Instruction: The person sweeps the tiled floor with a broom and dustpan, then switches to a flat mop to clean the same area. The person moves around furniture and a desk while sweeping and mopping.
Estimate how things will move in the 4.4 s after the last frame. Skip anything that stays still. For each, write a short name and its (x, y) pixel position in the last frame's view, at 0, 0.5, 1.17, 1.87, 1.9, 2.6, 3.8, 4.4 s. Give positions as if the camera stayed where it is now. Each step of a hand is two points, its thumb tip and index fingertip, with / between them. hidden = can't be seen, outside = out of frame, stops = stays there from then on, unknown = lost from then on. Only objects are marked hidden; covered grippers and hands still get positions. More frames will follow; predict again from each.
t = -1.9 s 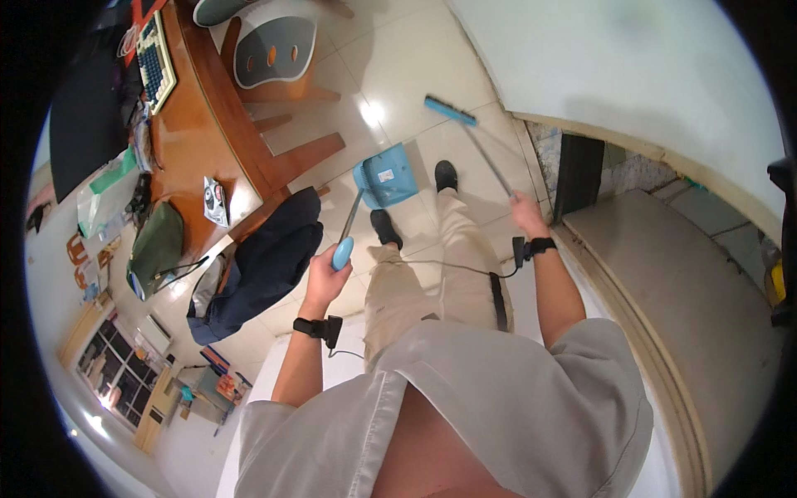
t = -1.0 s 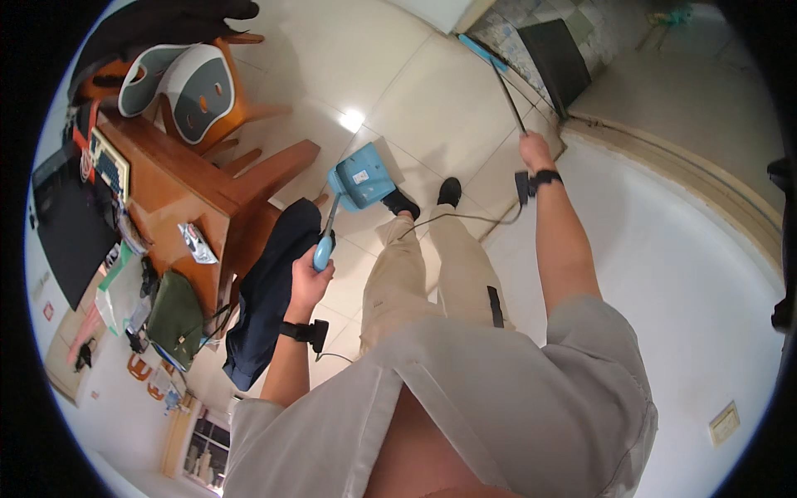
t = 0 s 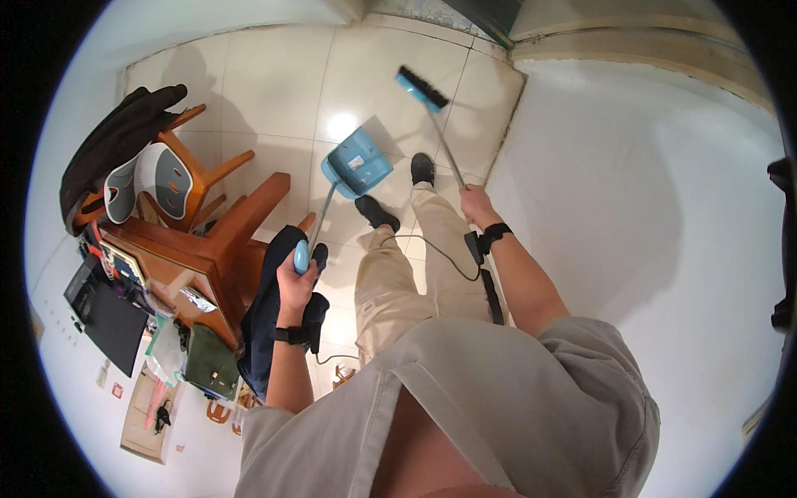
blue broom: (440, 133) (505, 140) (439, 143) (370, 114) (368, 111) (328, 192) (370, 211) (475, 190)
blue long-handled dustpan: (351, 169) (333, 201) (304, 234) (326, 242) (326, 243) (328, 271) (344, 273) (377, 258)
left hand: (314, 260)/(312, 256) (318, 284)/(314, 284) (320, 299)/(317, 294) (345, 308)/(342, 303) (346, 309)/(343, 304) (357, 325)/(355, 323) (340, 328)/(338, 325) (348, 318)/(347, 315)
right hand: (464, 187)/(462, 194) (508, 196)/(509, 201) (472, 197)/(469, 199) (415, 146)/(423, 149) (410, 145)/(419, 148) (381, 208)/(384, 214) (409, 239)/(402, 246) (501, 245)/(498, 251)

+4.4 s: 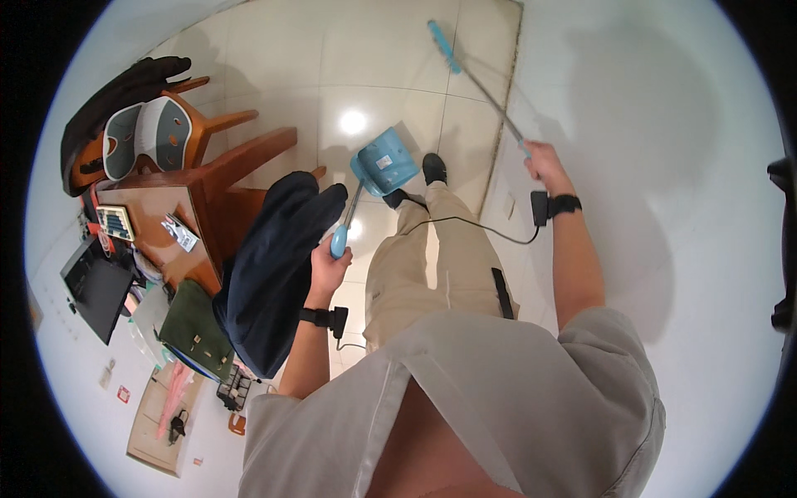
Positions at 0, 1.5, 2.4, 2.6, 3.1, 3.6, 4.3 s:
blue broom: (479, 86) (375, 151) (488, 169) (469, 194) (479, 191) (414, 202) (400, 262)
blue long-handled dustpan: (379, 167) (346, 228) (374, 232) (372, 238) (357, 268) (345, 291) (349, 306)
left hand: (347, 251)/(346, 247) (348, 304)/(346, 298) (352, 311)/(349, 309) (354, 317)/(352, 314) (351, 338)/(349, 335) (346, 347)/(344, 344) (346, 364)/(345, 362)
right hand: (523, 143)/(521, 154) (424, 183)/(431, 181) (503, 226)/(505, 231) (505, 238)/(510, 241) (492, 233)/(495, 241) (454, 245)/(453, 246) (438, 287)/(445, 287)

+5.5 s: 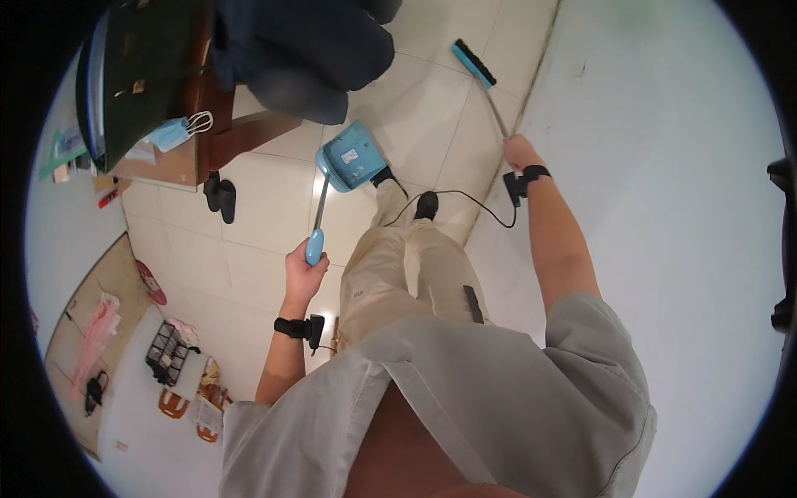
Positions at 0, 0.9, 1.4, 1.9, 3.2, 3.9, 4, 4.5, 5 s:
blue broom: (488, 96) (515, 162) (462, 134) (362, 198) (355, 166) (297, 220) (296, 226) (277, 247) (259, 152)
blue long-handled dustpan: (346, 161) (379, 205) (338, 229) (301, 261) (282, 279) (276, 283) (276, 283) (274, 286) (240, 274)
left hand: (324, 256)/(322, 250) (321, 300)/(317, 303) (303, 314)/(300, 318) (300, 325)/(299, 322) (294, 311)/(291, 308) (285, 309)/(284, 304) (286, 309)/(285, 304) (287, 305)/(284, 299) (257, 317)/(257, 318)
right hand: (501, 146)/(506, 156) (520, 216)/(519, 221) (496, 195)/(494, 201) (388, 229)/(390, 235) (383, 192)/(392, 194) (335, 242)/(346, 239) (332, 245)/(342, 243) (323, 263)/(331, 261) (286, 170)/(292, 171)

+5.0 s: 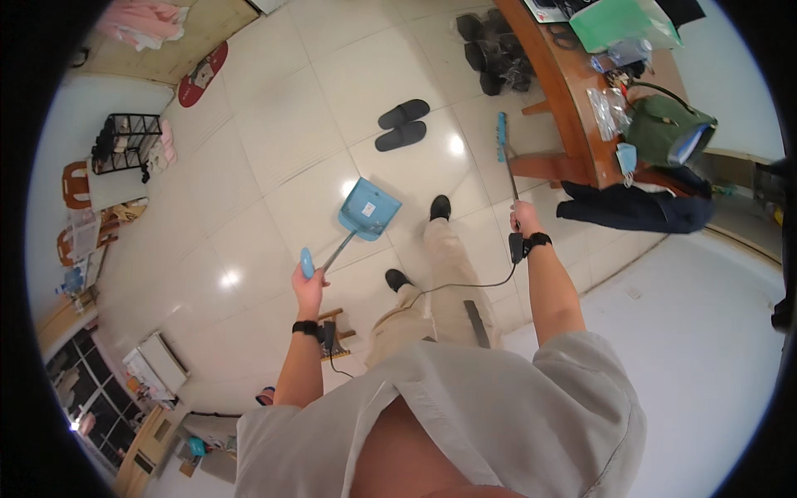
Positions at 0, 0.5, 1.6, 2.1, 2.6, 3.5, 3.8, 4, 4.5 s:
blue broom: (509, 169) (455, 90) (309, 77) (339, 27) (156, 161) (103, 431) (114, 442) (140, 468) outside
blue long-handled dustpan: (365, 213) (330, 134) (287, 66) (208, 99) (117, 266) (141, 427) (145, 441) (172, 464) (214, 496)
left hand: (319, 268)/(316, 269) (265, 204)/(260, 208) (265, 92)/(263, 92) (196, 153)/(192, 160) (121, 277)/(125, 281) (122, 414)/(127, 417) (131, 432)/(138, 441) (152, 452)/(161, 461) outside
right hand: (510, 205)/(507, 210) (455, 110)/(452, 117) (343, 88)/(351, 97) (381, 52)/(388, 61) (172, 144)/(177, 149) (104, 426)/(104, 421) (120, 447)/(118, 442) (145, 471)/(143, 466) outside

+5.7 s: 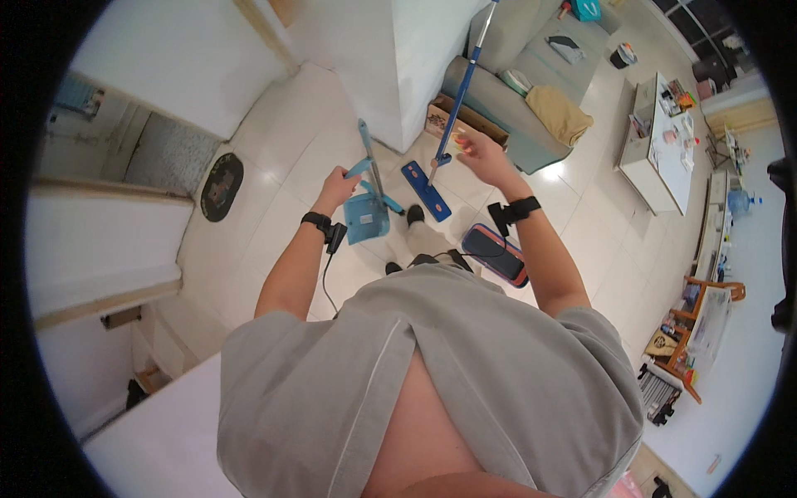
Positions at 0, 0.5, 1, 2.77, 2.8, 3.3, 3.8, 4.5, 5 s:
blue broom: (376, 174) (360, 131) (393, 140) (386, 150) stops
blue long-handled dustpan: (365, 215) (347, 156) (377, 159) hidden hidden (398, 203) stops
blue flat mop: (457, 106) (457, 106) (460, 107) (525, 280) (521, 279) (493, 275) (488, 265) (457, 226) (440, 217)
left hand: (360, 178)/(349, 179) (337, 153)/(328, 150) (342, 156)/(334, 150) (576, 341)/(575, 334) (568, 342)/(568, 335) (533, 340)/(536, 328) (520, 319)/(519, 310) (436, 229)/(423, 208) (427, 231)/(413, 211)
right hand: (457, 155)/(458, 138) (482, 66)/(488, 69) (461, 67)/(480, 72) (515, 270)/(522, 272) (511, 271)/(518, 273) (491, 271)/(499, 271) (487, 268)/(496, 260) (473, 230)/(466, 231) (450, 215)/(445, 216)

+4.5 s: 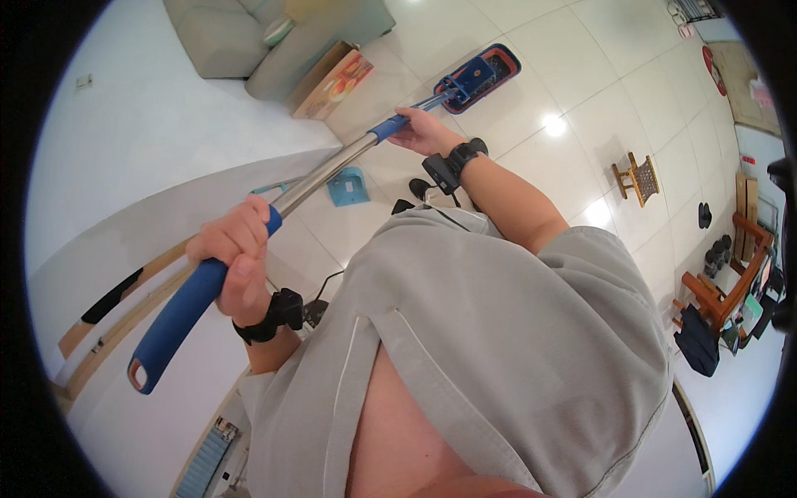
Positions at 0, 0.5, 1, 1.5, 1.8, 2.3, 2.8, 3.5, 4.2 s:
blue flat mop: (377, 134) (359, 154) (381, 130) (378, 125) (382, 139) (404, 123) (408, 128) (386, 151) (463, 113)
left hand: (251, 266)/(236, 267) (241, 288)/(227, 291) (230, 243)/(213, 264) unknown
right hand: (396, 111)/(395, 118) (374, 131)/(374, 137) (400, 110)/(398, 114) (432, 85)/(428, 92) (444, 81)/(442, 88) (431, 87)/(428, 93) (426, 96)/(426, 100) (450, 81)/(452, 86) (491, 82)/(488, 86)

